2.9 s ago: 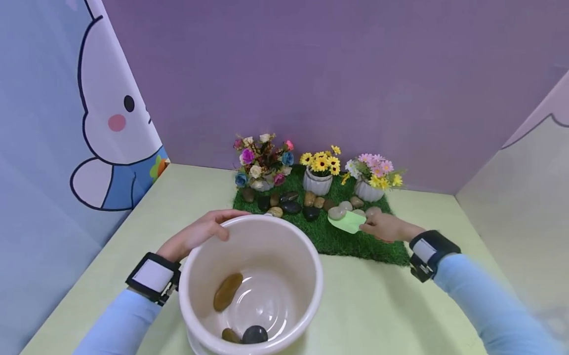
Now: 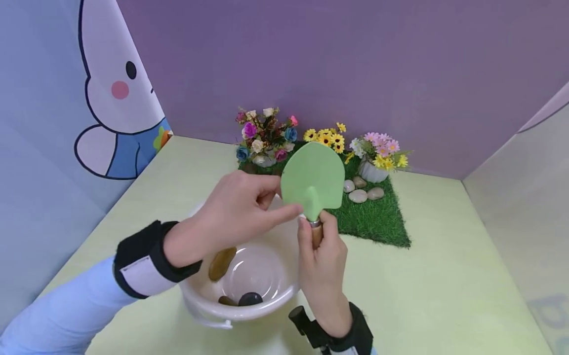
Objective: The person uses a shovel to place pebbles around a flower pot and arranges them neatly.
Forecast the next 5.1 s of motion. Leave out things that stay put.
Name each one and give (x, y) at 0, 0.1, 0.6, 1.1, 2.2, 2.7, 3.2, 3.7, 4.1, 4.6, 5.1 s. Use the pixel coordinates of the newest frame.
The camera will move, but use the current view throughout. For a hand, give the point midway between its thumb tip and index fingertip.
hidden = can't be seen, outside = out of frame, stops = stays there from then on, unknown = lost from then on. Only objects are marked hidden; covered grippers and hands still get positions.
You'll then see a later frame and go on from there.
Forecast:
green shovel with wooden handle: (313, 189) (313, 190) (288, 160) (189, 111) (219, 174) (221, 170) (221, 165) stops
white plastic bucket: (244, 262) (244, 262) (244, 262) (244, 262) (244, 262) (244, 262) (244, 262) (244, 262) (255, 263) (276, 268) (320, 273)
left hand: (278, 209) (278, 205) (264, 169) (178, 118) (212, 166) (213, 155) (190, 131) (233, 197) (239, 198) (262, 201) (272, 208)
right hand: (302, 215) (302, 215) (303, 210) (316, 223) (354, 249) (355, 256) (341, 257) (336, 250) (297, 270) (327, 292) (373, 300)

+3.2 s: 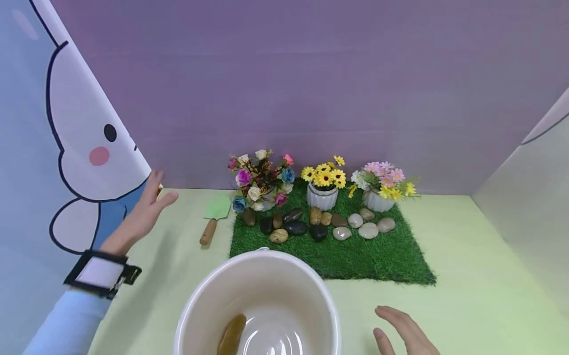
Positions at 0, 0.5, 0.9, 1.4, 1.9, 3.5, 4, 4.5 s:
white plastic bucket: (258, 311) (258, 311) (267, 326) (291, 329) (344, 332) hidden (544, 284) hidden
left hand: (179, 185) (233, 257) (240, 257) (266, 257) (280, 265) (297, 291) (297, 300) (291, 307)
right hand: (365, 310) (362, 315) outside outside outside unknown

